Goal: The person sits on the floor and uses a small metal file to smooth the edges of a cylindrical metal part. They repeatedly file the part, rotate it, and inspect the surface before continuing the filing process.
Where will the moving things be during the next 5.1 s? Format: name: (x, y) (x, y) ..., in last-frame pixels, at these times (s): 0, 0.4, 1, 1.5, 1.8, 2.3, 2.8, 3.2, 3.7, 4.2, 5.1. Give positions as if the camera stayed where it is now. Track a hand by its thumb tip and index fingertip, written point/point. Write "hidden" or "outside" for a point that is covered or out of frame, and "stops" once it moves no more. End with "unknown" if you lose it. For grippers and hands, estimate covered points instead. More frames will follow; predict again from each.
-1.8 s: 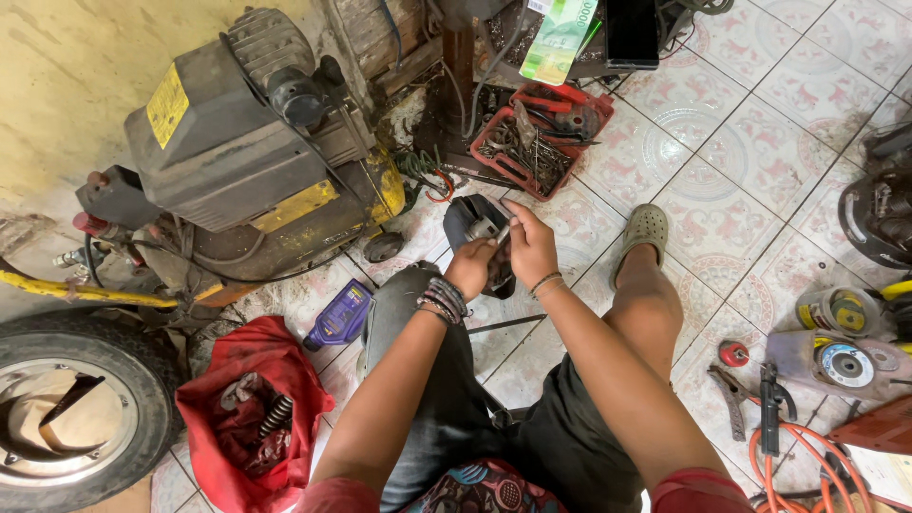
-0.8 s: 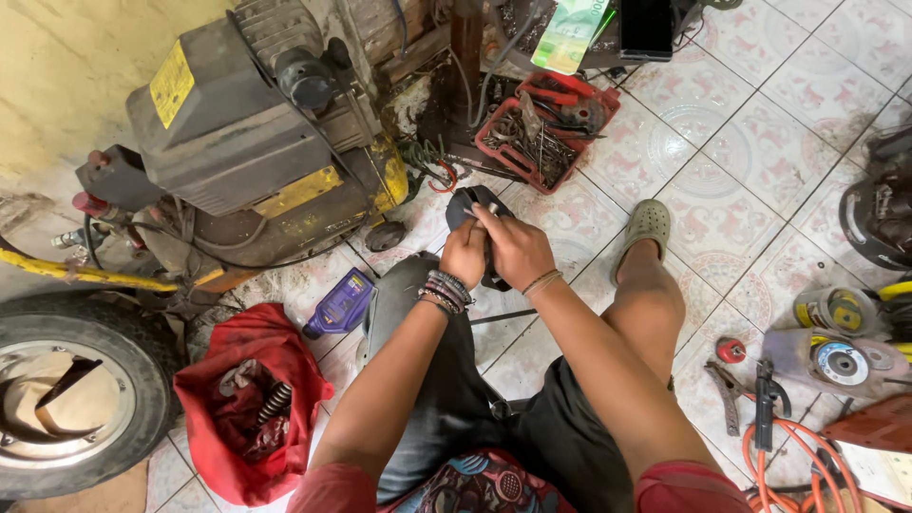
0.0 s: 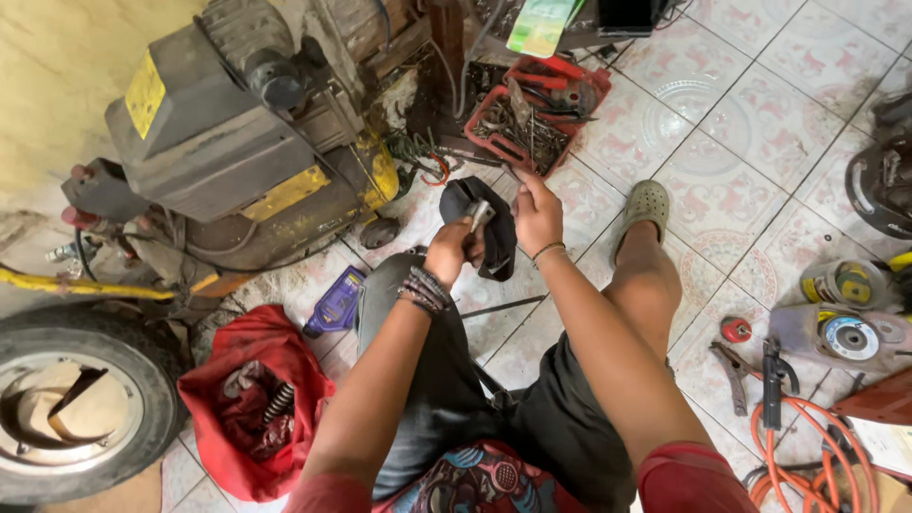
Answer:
small cylindrical metal tube: (479, 217) (485, 223) (474, 220) (462, 219) (463, 224) (459, 223) (453, 220) (447, 219) (450, 231) (437, 224) (450, 169)
small thin metal file: (510, 172) (475, 197) (460, 204) (455, 208) (480, 193) (469, 191) (473, 185) (475, 189) (469, 198) (463, 198) (489, 155)
left hand: (470, 221)/(482, 238) (494, 241)/(496, 243) (481, 221)/(480, 197) (474, 222)/(472, 231) (478, 224)/(477, 230) (469, 226)/(470, 231) (464, 225)/(461, 234) (457, 226)/(453, 236) (462, 233)/(456, 241) (457, 233)/(448, 239) (462, 182)/(445, 181)
right hand: (527, 186)/(517, 171) (497, 205)/(480, 187) (488, 214)/(464, 195) (484, 227)/(459, 207) (500, 212)/(482, 184) (491, 210)/(473, 180) (498, 207)/(477, 176) (501, 212)/(479, 185) (497, 221)/(475, 196) (506, 228)/(485, 195) (527, 173)/(515, 199)

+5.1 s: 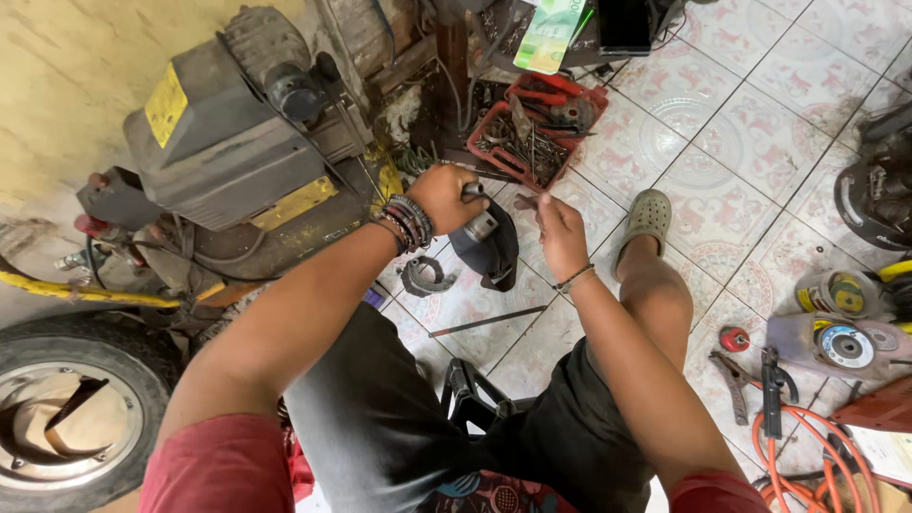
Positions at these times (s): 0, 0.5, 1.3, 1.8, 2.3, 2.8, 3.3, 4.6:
small cylindrical metal tube: (472, 191) (480, 209) (489, 206) (501, 206) (499, 207) (503, 218) (502, 212) (496, 197)
small thin metal file: (510, 178) (509, 200) (512, 195) (513, 207) (507, 210) hidden hidden (506, 192)
left hand: (483, 205)/(466, 202) (487, 218)/(473, 222) (500, 218)/(494, 214) (508, 218)/(501, 221) (502, 219)/(495, 221) (515, 231)/(502, 231) (513, 221)/(504, 224) (496, 210)/(494, 211)
right hand: (547, 198)/(534, 222) (524, 195)/(514, 215) (532, 187)/(524, 219) (530, 194)/(528, 226) (523, 195)/(521, 230) (522, 199)/(527, 228) (519, 203)/(518, 231) (522, 178)/(521, 213)

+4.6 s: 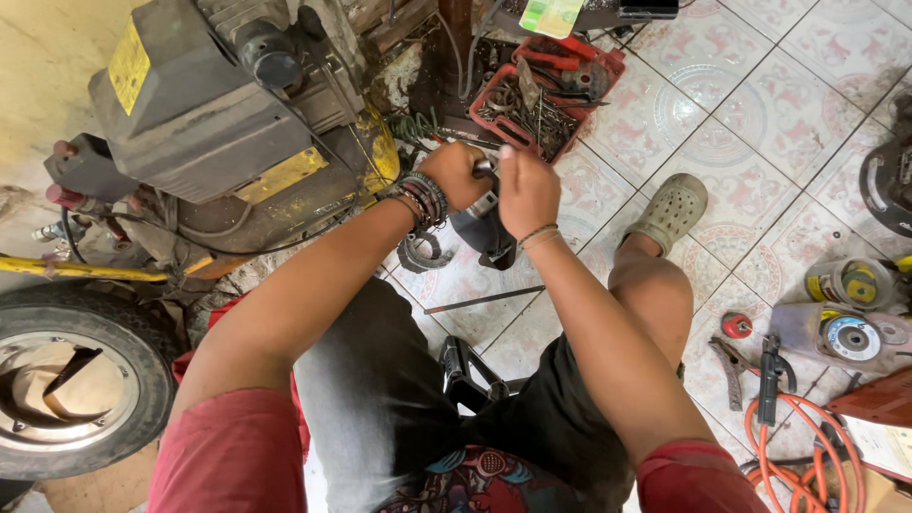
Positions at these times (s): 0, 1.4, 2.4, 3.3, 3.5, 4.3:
small cylindrical metal tube: (483, 165) (479, 166) (485, 173) (479, 155) (479, 134) (487, 234)
small thin metal file: (492, 160) (490, 164) (502, 168) (510, 140) (518, 131) (536, 233)
left hand: (483, 179)/(480, 180) (488, 178)/(471, 186) (487, 185)/(476, 187) (488, 164)/(469, 169) (498, 139)/(479, 148) (509, 227)/(496, 246)
right hand: (508, 144)/(509, 182) (508, 151)/(505, 189) (521, 152)/(519, 189) (539, 133)/(533, 182) (550, 139)/(537, 185) (541, 243)/(537, 222)

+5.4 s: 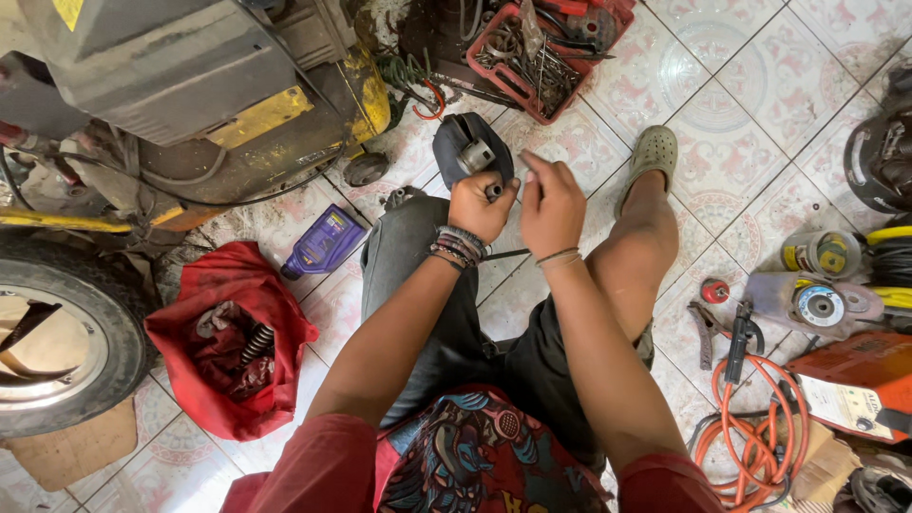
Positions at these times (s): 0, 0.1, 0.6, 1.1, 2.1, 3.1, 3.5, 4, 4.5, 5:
small cylindrical metal tube: (492, 191) (492, 186) (502, 194) (497, 188) (502, 196) (506, 201) (495, 197) (490, 197) (502, 170) (517, 175)
small thin metal file: (523, 157) (541, 158) (514, 191) (513, 189) hidden (518, 201) (524, 187) (532, 217) (552, 257) (567, 235)
left hand: (511, 182)/(501, 202) (511, 181)/(498, 201) (516, 194)/(504, 207) (506, 190)/(500, 202) (514, 204)/(505, 211) (518, 212)/(511, 216) (511, 206)/(502, 209) (511, 193)/(492, 210) (506, 175)/(509, 166) (524, 174)/(531, 173)
right hand: (532, 173)/(522, 152) (550, 166)/(538, 148) (529, 178)/(527, 210) (536, 173)/(534, 210) (521, 168)/(528, 208) (530, 178)/(530, 212) (545, 171)/(537, 205) (544, 213)/(540, 242) (561, 260)/(555, 260) (569, 241)/(570, 224)

